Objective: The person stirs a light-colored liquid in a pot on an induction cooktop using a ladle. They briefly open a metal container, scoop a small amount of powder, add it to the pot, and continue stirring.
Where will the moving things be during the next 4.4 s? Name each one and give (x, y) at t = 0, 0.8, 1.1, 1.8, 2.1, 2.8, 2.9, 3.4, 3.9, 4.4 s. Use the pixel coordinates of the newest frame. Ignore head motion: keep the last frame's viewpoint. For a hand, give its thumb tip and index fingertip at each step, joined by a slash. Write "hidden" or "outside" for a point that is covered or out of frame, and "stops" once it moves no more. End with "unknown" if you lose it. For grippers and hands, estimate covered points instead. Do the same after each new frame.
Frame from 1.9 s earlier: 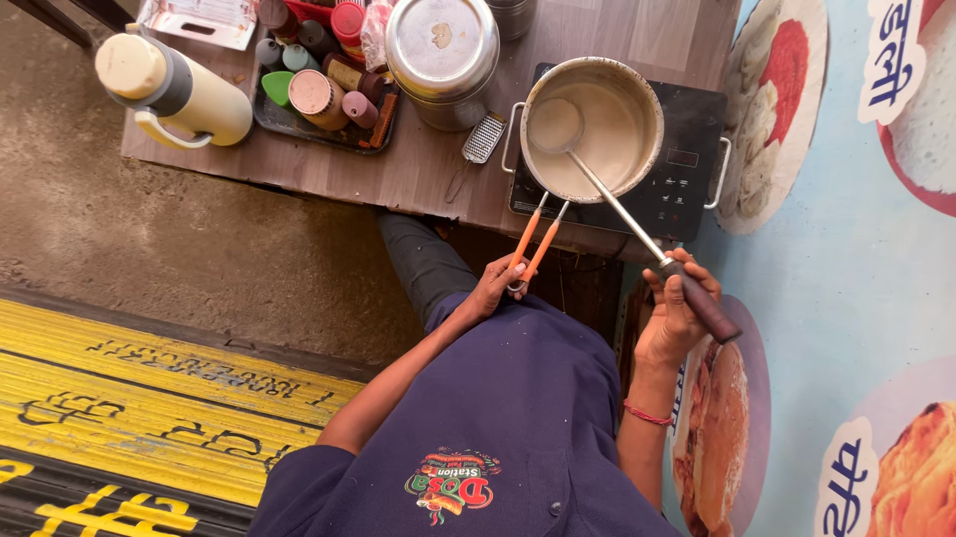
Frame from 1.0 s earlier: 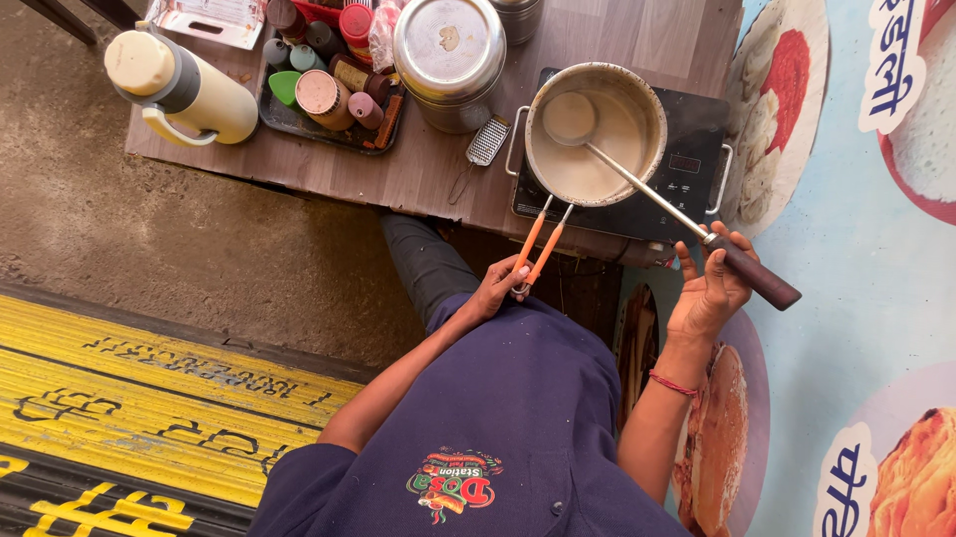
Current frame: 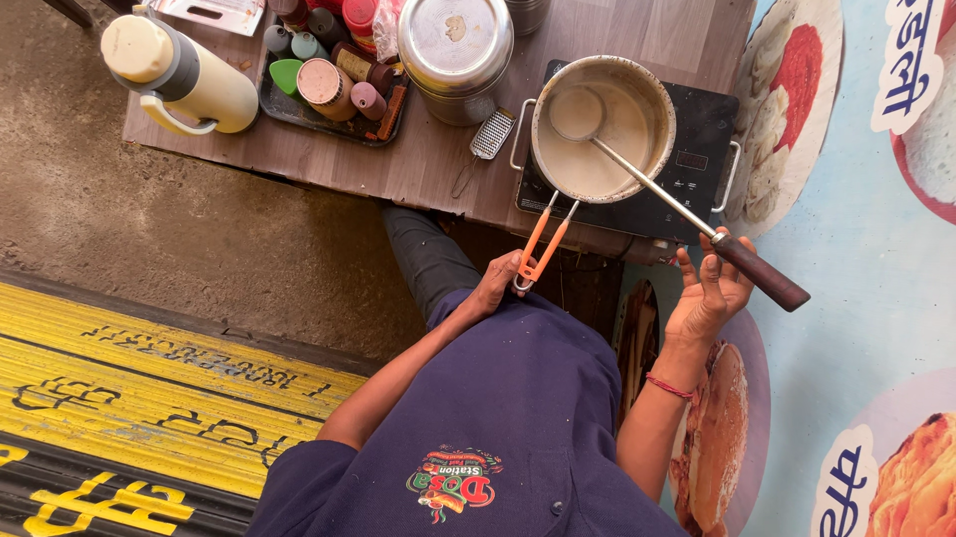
steel ladle with dark wooden handle: (675, 204) (680, 205) (663, 221) (665, 226) (692, 228) (671, 202) stops
right hand: (707, 255)/(745, 240) (716, 267)/(748, 245) (659, 289)/(664, 274) (659, 305)/(681, 297) (740, 281)/(766, 262) (743, 251)/(749, 240) (743, 253)/(748, 240) (730, 256)/(758, 239) (725, 253)/(742, 240) (736, 254)/(741, 241)

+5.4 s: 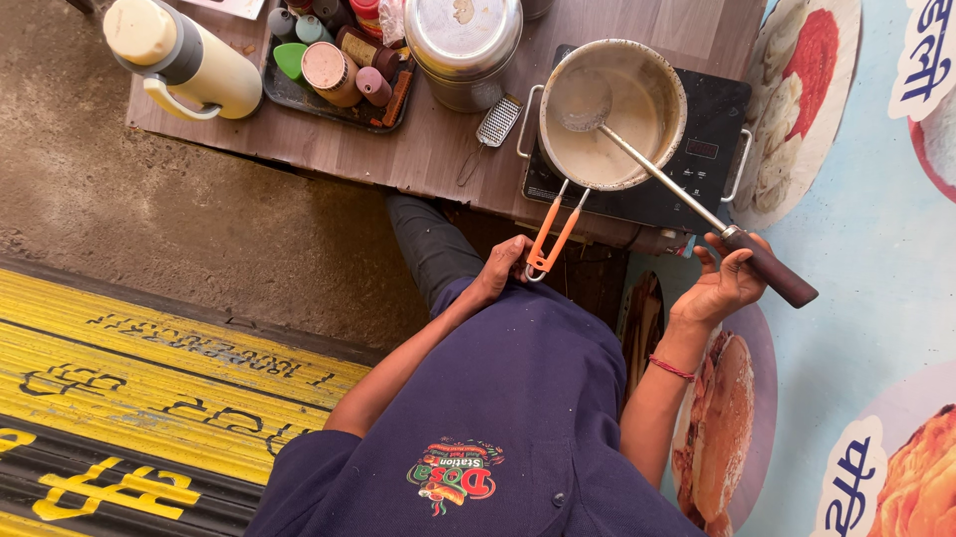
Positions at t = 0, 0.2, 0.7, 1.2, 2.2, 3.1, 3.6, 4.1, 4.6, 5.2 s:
right hand: (748, 246)/(752, 235) (753, 249)/(756, 236) (762, 257)/(761, 242) (761, 258)/(765, 244) (770, 264)/(762, 253) (772, 260)/(761, 253) (756, 240)/(777, 238) (754, 233)/(760, 239) (749, 242)/(773, 241) (737, 250)/(755, 245)

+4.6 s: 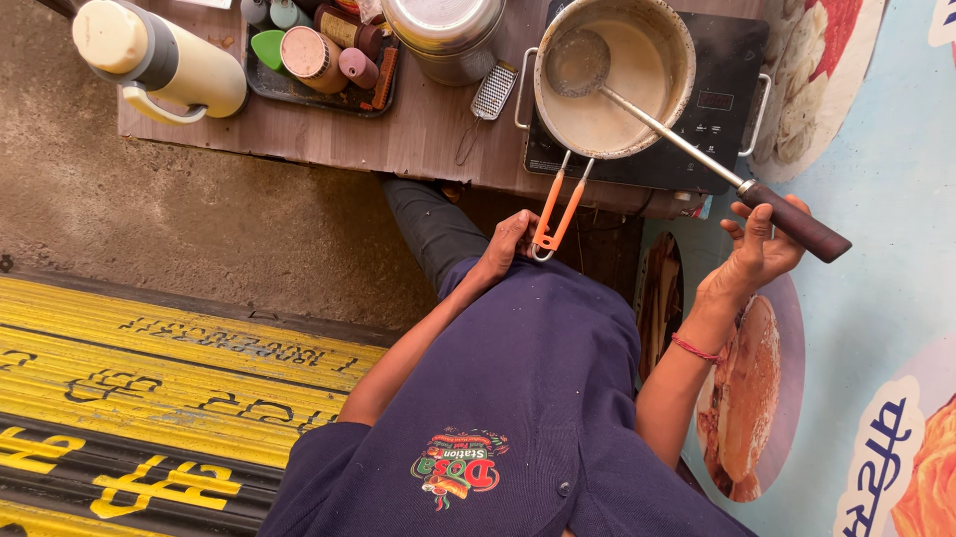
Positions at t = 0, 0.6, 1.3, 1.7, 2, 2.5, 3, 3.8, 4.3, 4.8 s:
wide steel canister: (453, 42) (453, 42) (453, 42) (453, 42) (453, 42) (453, 42) (453, 42) (453, 42) (441, 63) (436, 35)
round steel lid: (444, 6) (444, 6) (444, 6) outside outside outside outside (423, 24) (418, 13) (363, 55)
left hand: (524, 212)/(544, 230) (526, 214)/(544, 231) (498, 21)/outside (503, 31)/outside (498, 43)/outside (491, 48)/outside (489, 60)/outside (473, 88)/outside (460, 61)/outside (382, 67)/(332, 2)
right hand: (763, 203)/(791, 199) (749, 213)/(770, 205) (602, 210)/(587, 202) (500, 141)/(494, 118) (479, 61)/(487, 57) (507, 45)/(488, 48) (505, 52)/(479, 54) (509, 58)/(475, 75) (496, 66)/(475, 84) (484, 68)/(498, 60)

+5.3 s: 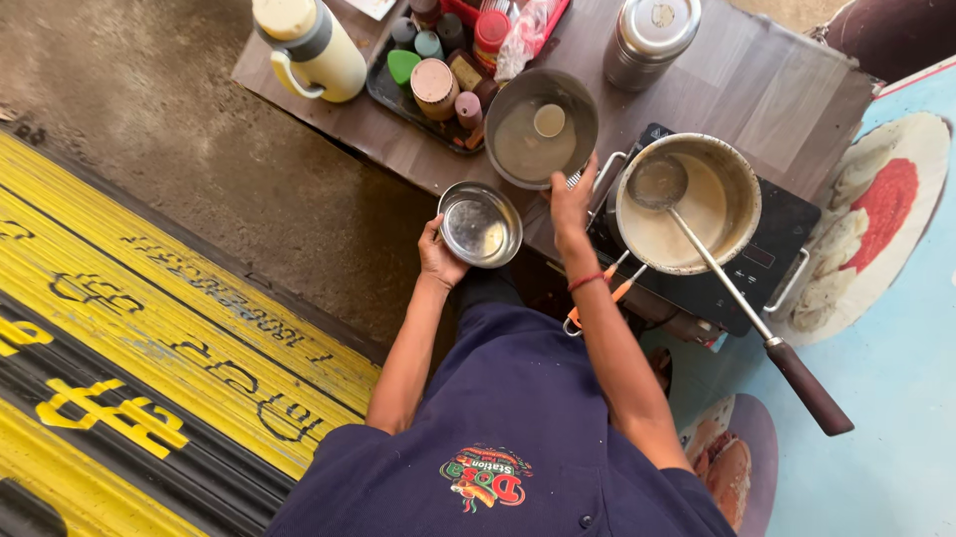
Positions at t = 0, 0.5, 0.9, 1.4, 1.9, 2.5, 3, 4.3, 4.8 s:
wide steel canister: (541, 130) (526, 172) (518, 177) (521, 166) (528, 170) (519, 151) (525, 160) (535, 125) (544, 119)
round steel lid: (480, 225) (485, 231) (502, 237) (497, 235) (502, 233) (495, 221) (521, 230) (515, 210) (498, 215)
small paper cup scoop: (550, 121) (550, 121) (550, 121) hidden hidden (510, 189) (675, 213) (559, 159) (559, 159)
left hand: (436, 216)/(465, 207) (470, 212)/(459, 195) (483, 216)/(480, 210) (488, 221)/(480, 214) (491, 222)/(488, 218) (490, 216)/(481, 210) (492, 202)/(479, 198) (496, 150)/(486, 155) (506, 123)/(491, 144)
right hand: (555, 176)/(588, 148) (539, 228)/(578, 191) (545, 226)/(578, 199) (491, 164)/(506, 155) (494, 152)/(520, 135) (527, 180)/(499, 178) (691, 205)/(662, 187) (509, 232)/(530, 201) (503, 213)/(510, 206)

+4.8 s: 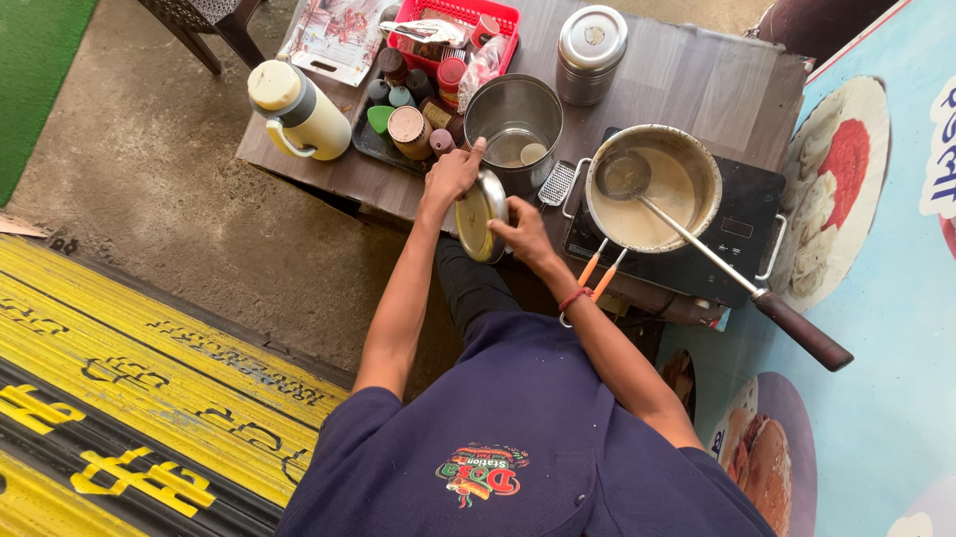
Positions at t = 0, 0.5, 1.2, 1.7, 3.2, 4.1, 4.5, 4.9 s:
steel ladle with dark wooden handle: (719, 261) (719, 261) (719, 261) (719, 261) (690, 261) (600, 273) (603, 264) (652, 273)
wide steel canister: (514, 131) (506, 138) (506, 148) (504, 148) (496, 175) stops
round steel lid: (481, 216) (506, 120) (503, 112) (500, 113) (489, 143) stops
left hand: (481, 139)/(471, 163) (467, 108)/(465, 105) (474, 97)/(463, 89) (475, 98)/(459, 94) (589, 302)/(598, 314) (587, 295)/(596, 307) (581, 308)/(578, 320) (587, 297)/(593, 319)
right hand: (489, 221)/(496, 214) (534, 108)/(554, 90) (540, 105)/(554, 95) (537, 113)/(551, 109) (756, 302)/(754, 317) (539, 356)/(564, 366) (532, 328)/(558, 336) (584, 325)/(607, 341)

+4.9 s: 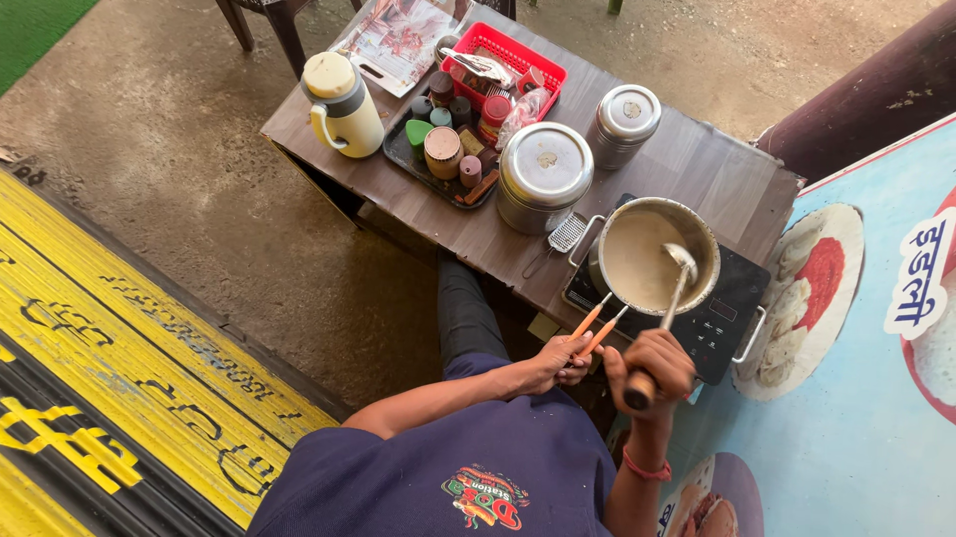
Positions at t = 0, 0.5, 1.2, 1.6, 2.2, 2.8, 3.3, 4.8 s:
steel ladle with dark wooden handle: (669, 316) (669, 359) (636, 304) (648, 317) (631, 349) (666, 319) (668, 338) (655, 320)
right hand: (610, 345)/(627, 364) (656, 408)/(665, 424) (572, 347)/(593, 358) (576, 347)/(594, 359) (591, 397)/(607, 413) (667, 350)/(662, 364) (707, 379)/(702, 402) (687, 362)/(687, 364)

